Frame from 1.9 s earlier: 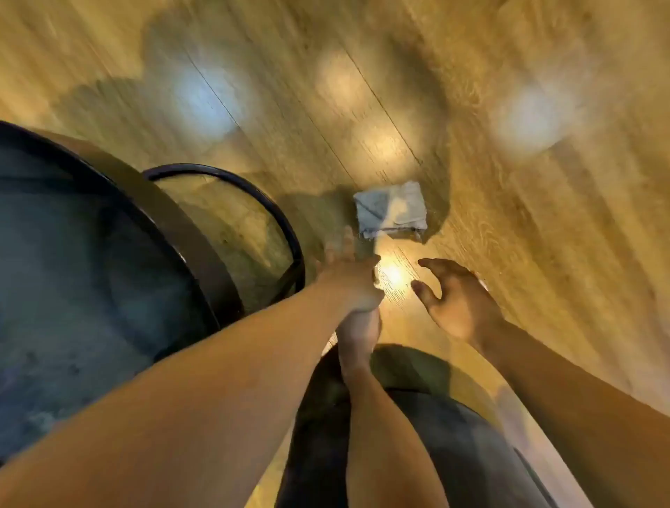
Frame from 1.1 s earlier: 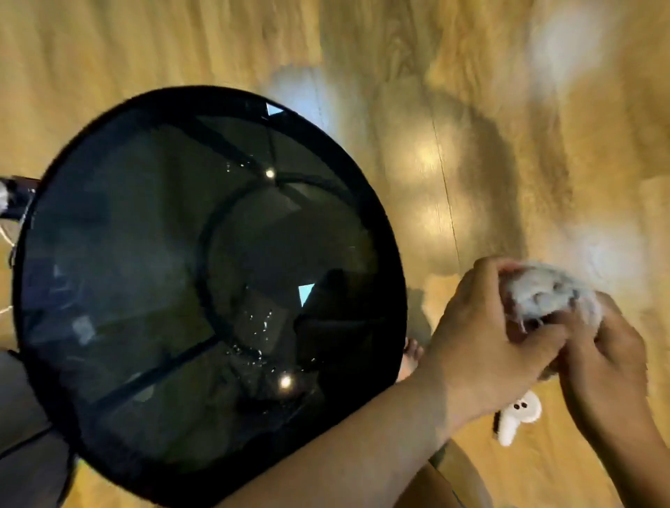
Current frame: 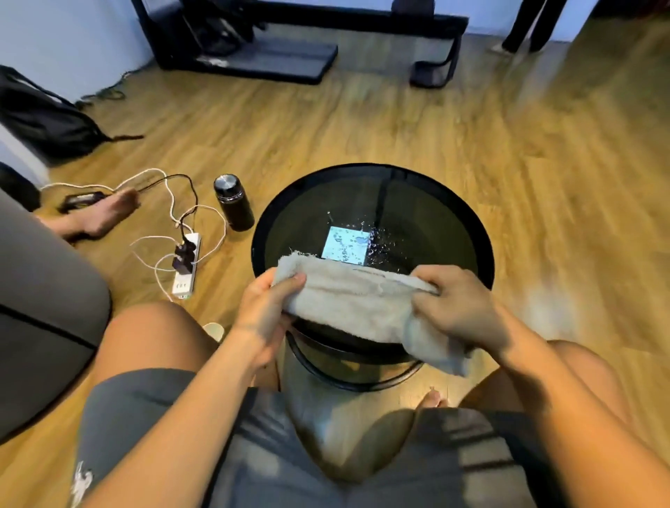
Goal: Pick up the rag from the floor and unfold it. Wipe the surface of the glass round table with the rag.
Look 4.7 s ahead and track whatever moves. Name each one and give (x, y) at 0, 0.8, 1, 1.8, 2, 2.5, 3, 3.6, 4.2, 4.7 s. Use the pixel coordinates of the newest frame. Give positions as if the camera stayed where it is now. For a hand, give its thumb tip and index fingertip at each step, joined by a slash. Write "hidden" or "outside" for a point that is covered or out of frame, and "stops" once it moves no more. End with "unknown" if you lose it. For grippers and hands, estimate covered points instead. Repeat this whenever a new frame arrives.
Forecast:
light grey rag: (364, 302) (399, 296) (364, 309) (444, 237) (377, 295) (468, 242) (347, 339) (462, 255) (408, 259) (311, 330)
left hand: (310, 280)/(308, 270) (348, 316)/(340, 309) (320, 282)/(310, 269) (342, 294)/(330, 273) (338, 292)/(329, 271) (335, 286)/(326, 267) (331, 285)/(324, 266) (331, 283)/(323, 265) (312, 267)/(303, 248) (309, 267)/(301, 247)
right hand: (415, 291)/(412, 294) (406, 292)/(422, 283) (327, 338)/(351, 314) (419, 251)/(430, 245) (347, 328)/(352, 313) (475, 261)/(471, 235) (344, 364)/(342, 331) (459, 273)/(462, 253) (420, 257)/(422, 248) (311, 336)/(313, 321)

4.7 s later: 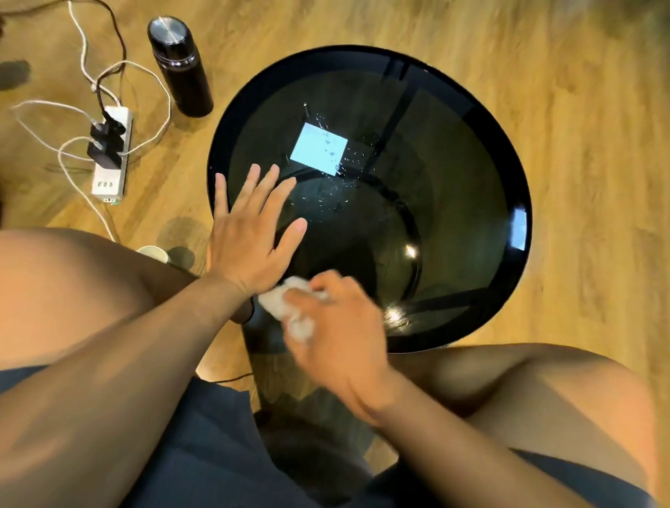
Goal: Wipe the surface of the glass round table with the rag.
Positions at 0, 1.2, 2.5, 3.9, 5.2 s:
light grey rag: (292, 305) (436, 195) (443, 275) (512, 273) (317, 264)
left hand: (300, 217)/(288, 179) (297, 208)/(287, 174) (298, 211)/(286, 178) (298, 212)/(284, 180) (289, 208)/(284, 182)
right hand: (294, 322)/(297, 297) (439, 196)/(443, 180) (426, 281)/(429, 265) (499, 277)/(497, 269) (317, 281)/(307, 260)

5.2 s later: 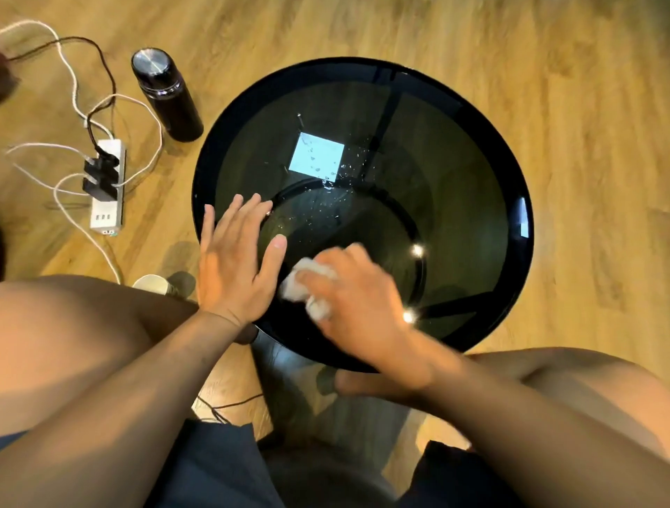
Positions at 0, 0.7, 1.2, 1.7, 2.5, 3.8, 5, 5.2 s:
light grey rag: (309, 286) (325, 242) (394, 275) (431, 221) (430, 180) (300, 309) (454, 252) (509, 221)
right hand: (310, 305)/(299, 283) (319, 270)/(316, 245) (432, 243)/(435, 233) (470, 227)/(458, 198) (447, 195)/(445, 175) (312, 336)/(299, 313) (460, 265)/(457, 252) (511, 231)/(509, 224)

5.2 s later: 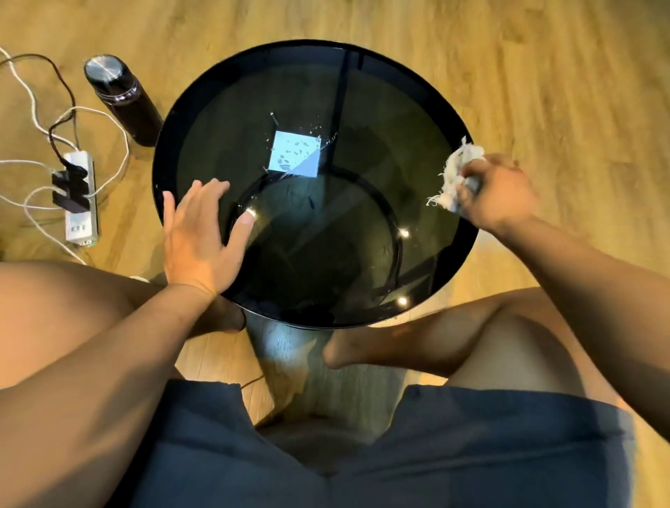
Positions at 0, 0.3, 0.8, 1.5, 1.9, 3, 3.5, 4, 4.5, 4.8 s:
light grey rag: (459, 178) (314, 290) (435, 203) (411, 124) (204, 215) (370, 97) (165, 174) (360, 64) (217, 155) (386, 92)
left hand: (242, 212)/(225, 188) (242, 214)/(225, 188) (220, 193)/(203, 167) (208, 189)/(193, 168) (188, 189)/(177, 167) (197, 189)/(176, 167) (188, 188)/(164, 167) (197, 189)/(170, 171) (190, 189)/(170, 175) (196, 191)/(173, 176)
right hand: (459, 186)/(461, 181) (301, 322)/(300, 310) (430, 210)/(437, 186) (402, 128)/(409, 111) (203, 227)/(196, 213) (361, 107)/(370, 90) (171, 191)/(157, 166) (348, 69)/(358, 66) (233, 155)/(228, 137) (388, 80)/(393, 73)

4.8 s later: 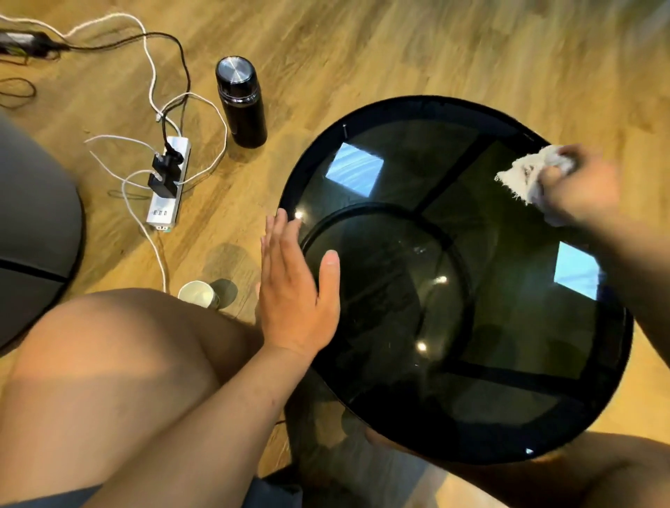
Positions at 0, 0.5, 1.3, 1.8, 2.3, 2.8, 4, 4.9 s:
light grey rag: (537, 177) (341, 157) (363, 129) (395, 196) (392, 291) (463, 119) (387, 376) (497, 298)
left hand: (326, 253)/(299, 222) (321, 248)/(299, 218) (322, 248)/(296, 213) (323, 251)/(299, 215) (365, 274)/(343, 227) (360, 266)/(338, 225) (380, 301)/(361, 254) (376, 296)/(358, 254)
right hand: (549, 169)/(550, 158) (321, 176)/(318, 150) (354, 146)/(355, 116) (393, 199)/(383, 180) (394, 329)/(381, 298) (470, 131)/(465, 96) (352, 392)/(384, 325) (503, 323)/(513, 279)

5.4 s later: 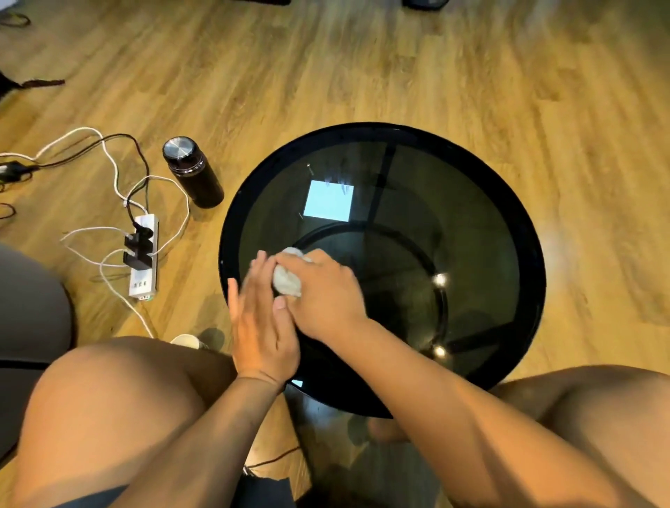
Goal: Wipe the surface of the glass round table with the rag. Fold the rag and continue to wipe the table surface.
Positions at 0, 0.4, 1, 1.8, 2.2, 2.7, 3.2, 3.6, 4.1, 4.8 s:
light grey rag: (290, 272) (529, 225) (311, 247) (452, 382) (460, 394) (369, 421) (399, 378) (346, 326) (330, 176) (351, 236)
left hand: (285, 291)/(277, 257) (303, 290)/(288, 265) (299, 290)/(272, 259) (440, 411)/(434, 367) (438, 432)/(428, 365) (399, 366)/(401, 373) (389, 367)/(370, 306) (348, 365)/(341, 323) (316, 174)/(321, 145) (324, 248)/(334, 222)
right hand: (285, 292)/(279, 258) (512, 228)/(520, 210) (302, 209)/(316, 214) (498, 317)/(475, 305) (530, 301)/(524, 283) (488, 327)/(481, 301) (441, 342)/(438, 308) (391, 355)/(384, 325) (354, 167)/(349, 157) (396, 237)/(382, 230)

